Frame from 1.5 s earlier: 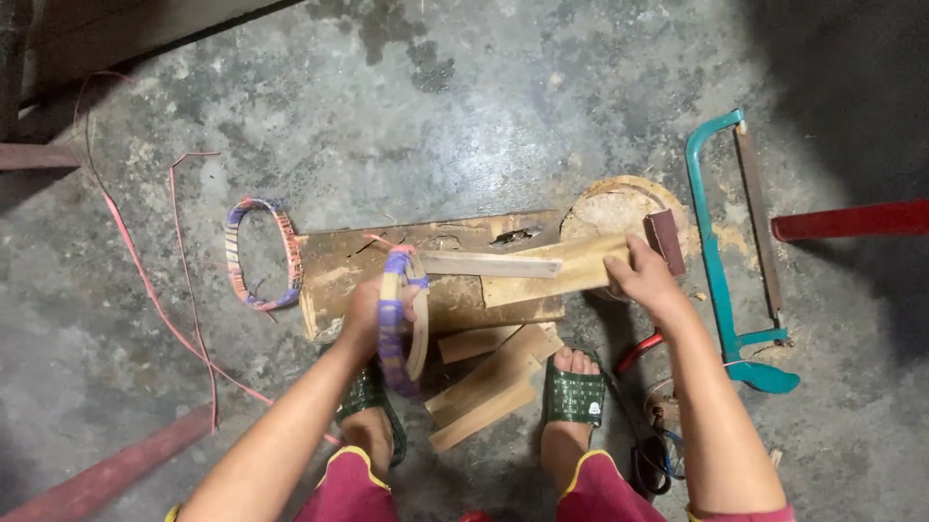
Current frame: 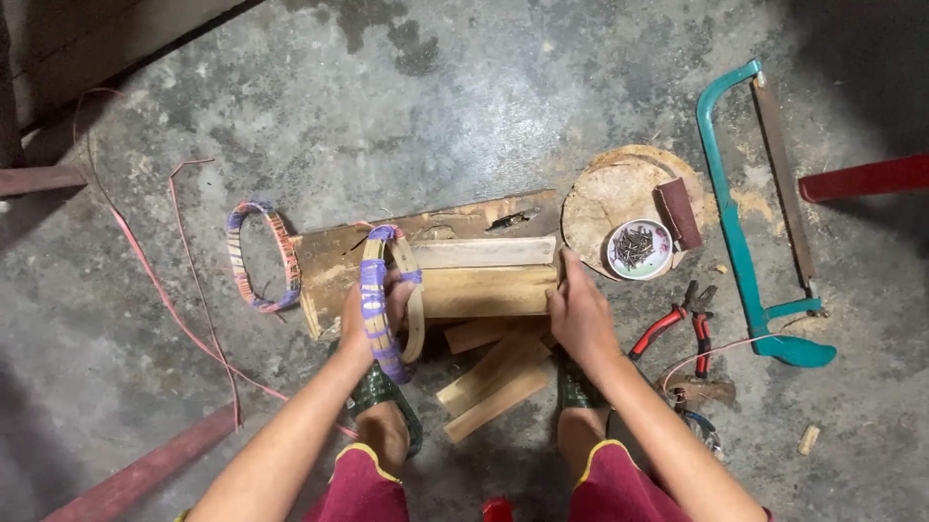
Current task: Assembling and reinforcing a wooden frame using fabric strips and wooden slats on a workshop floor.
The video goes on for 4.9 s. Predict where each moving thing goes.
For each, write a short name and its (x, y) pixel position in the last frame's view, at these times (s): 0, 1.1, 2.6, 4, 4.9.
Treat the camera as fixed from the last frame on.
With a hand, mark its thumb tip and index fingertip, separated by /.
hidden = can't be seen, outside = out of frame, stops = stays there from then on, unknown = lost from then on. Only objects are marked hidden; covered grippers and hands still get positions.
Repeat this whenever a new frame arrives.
left hand: (413, 284)/(402, 277) (411, 283)/(402, 280) (423, 296)/(405, 294) (422, 294)/(416, 290) (408, 295)/(396, 306)
right hand: (549, 293)/(562, 245) (548, 278)/(550, 243) (561, 295)/(574, 237) (561, 248)/(542, 222) (628, 270)/(628, 261)

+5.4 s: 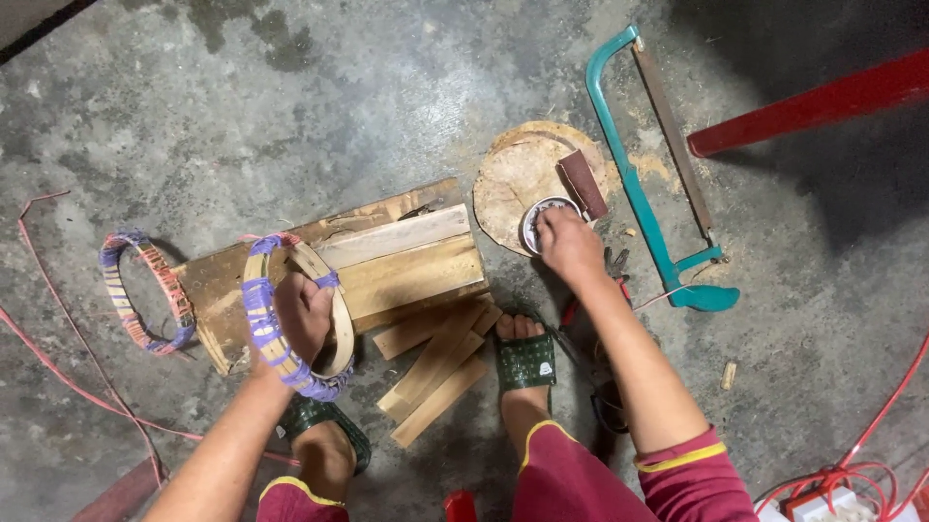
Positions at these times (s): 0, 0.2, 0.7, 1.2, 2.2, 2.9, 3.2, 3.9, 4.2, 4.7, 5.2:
right hand: (541, 226)/(542, 224) (558, 218)/(550, 205) (555, 243)/(554, 229) (549, 227)/(549, 217) (567, 216)/(559, 229) (568, 236)/(562, 225) (560, 237)/(547, 216) (559, 229)/(567, 221) (568, 229)/(573, 227) (578, 224)/(566, 224) (565, 225)/(550, 205)

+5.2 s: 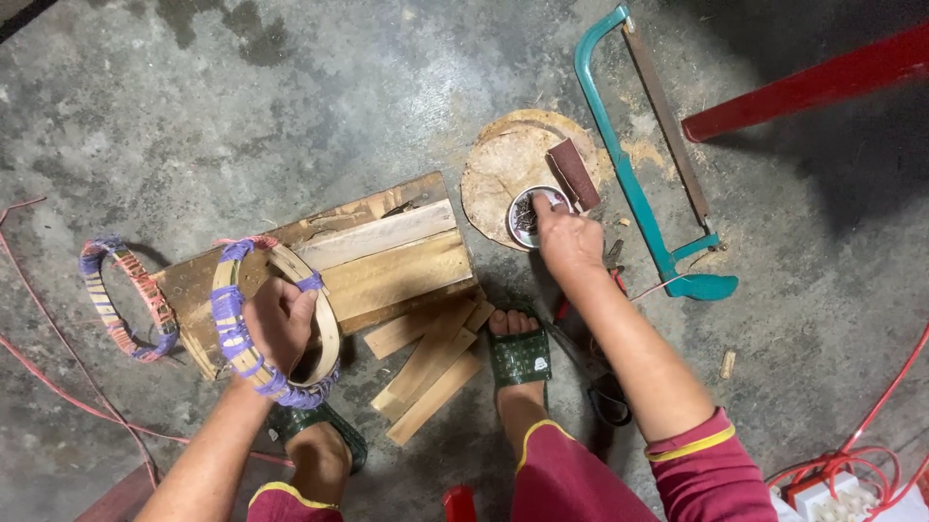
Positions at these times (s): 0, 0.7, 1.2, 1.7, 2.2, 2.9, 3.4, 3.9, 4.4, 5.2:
right hand: (554, 219)/(539, 200) (534, 224)/(539, 204) (540, 226)/(534, 217) (538, 225)/(537, 220) (531, 219)/(532, 219) (555, 219)/(557, 220) (532, 223)/(522, 215) (524, 222)/(526, 215) (524, 227)/(527, 218) (551, 209)/(544, 211)

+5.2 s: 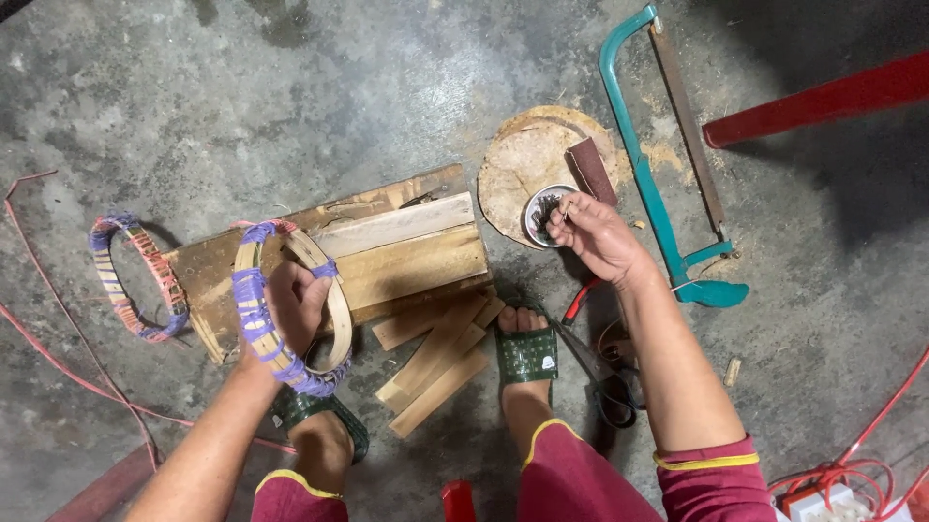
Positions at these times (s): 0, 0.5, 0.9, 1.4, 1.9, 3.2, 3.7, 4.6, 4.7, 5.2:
purple-wrapped wooden hoop frame: (290, 307) (288, 308) (288, 307) (292, 308) (324, 300) (324, 295) (317, 296) (313, 302) (310, 302) (303, 303)
small metal nail: (560, 212) (559, 218) (552, 218) (546, 208) hidden (348, 264) (343, 262) hidden hidden hidden
left hand: (326, 282)/(313, 292) (325, 283)/(312, 293) (326, 282)/(313, 293) (329, 283)/(315, 292) (350, 281)/(337, 280) (353, 274)/(345, 264) (344, 268)/(342, 261) (310, 292)/(308, 305) (313, 288)/(313, 297) (332, 278)/(338, 275)
right hand: (570, 205)/(563, 207) (565, 215)/(551, 202) (561, 217)/(549, 208) (555, 213)/(545, 208) (462, 261)/(449, 259) (353, 257)/(345, 258) (350, 256)/(339, 255) (383, 323)/(345, 282) (380, 321)/(350, 289) (365, 311)/(337, 281)

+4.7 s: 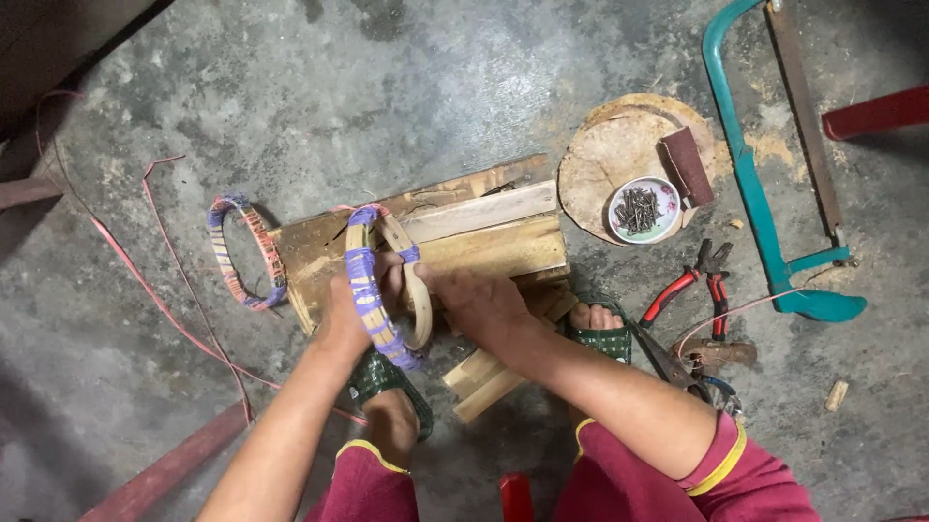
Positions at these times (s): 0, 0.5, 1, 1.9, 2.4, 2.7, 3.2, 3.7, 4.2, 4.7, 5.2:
purple-wrapped wooden hoop frame: (386, 284) (380, 285) (384, 285) (382, 287) (380, 287) (378, 288) (381, 284) (388, 282) (388, 277) (381, 274) (351, 268)
left hand: (389, 272)/(389, 279) (407, 263)/(413, 260) (398, 266)/(403, 258) (405, 270)/(399, 264) (403, 272)/(402, 267) (402, 266)/(403, 266) (407, 265)/(408, 265) (417, 272)/(419, 267) (411, 265)/(414, 260) (421, 247)/(419, 249) (388, 256)/(388, 254)
right hand: (449, 309)/(423, 275) (436, 297)/(411, 266) (447, 294)/(418, 268) (430, 279)/(434, 300) (448, 295)/(411, 264) (448, 297)/(410, 266) (450, 297)/(414, 266) (423, 271)/(433, 266) (415, 261)/(429, 257) (705, 394)/(703, 380) (699, 403)/(700, 384)

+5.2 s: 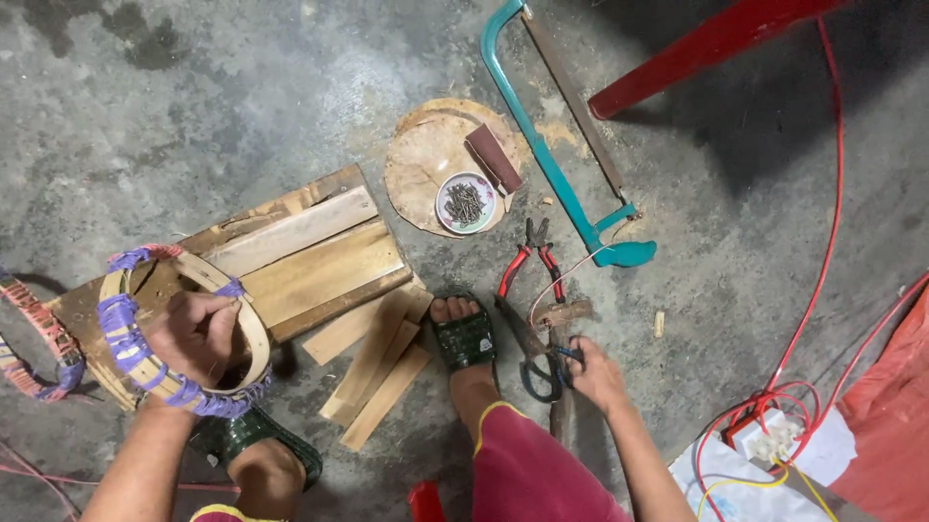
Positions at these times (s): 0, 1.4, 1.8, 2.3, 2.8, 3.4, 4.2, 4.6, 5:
purple-wrapped wooden hoop frame: (181, 331) (261, 330) (263, 331) (269, 327) (263, 328) (274, 323) (272, 324) (266, 325) (266, 319)
wooden-handled hammer: (560, 355) (525, 309) (282, 331) (258, 322) (273, 324) (300, 348) (295, 326) stops
black scissors and blue-handled pliers: (546, 360) (556, 265) stops
left hand: (227, 307)/(226, 305) (280, 312)/(281, 310) (285, 314)/(278, 307) (288, 306)/(281, 304) (287, 306)/(281, 305) (286, 307)/(283, 302) (284, 303)/(284, 300) stops
right hand: (576, 366)/(574, 349) (549, 343)/(535, 313) (350, 356)/(338, 310) (351, 348)/(334, 291) (365, 344)/(356, 308) (382, 342)/(369, 313) (374, 335)/(369, 299) stops

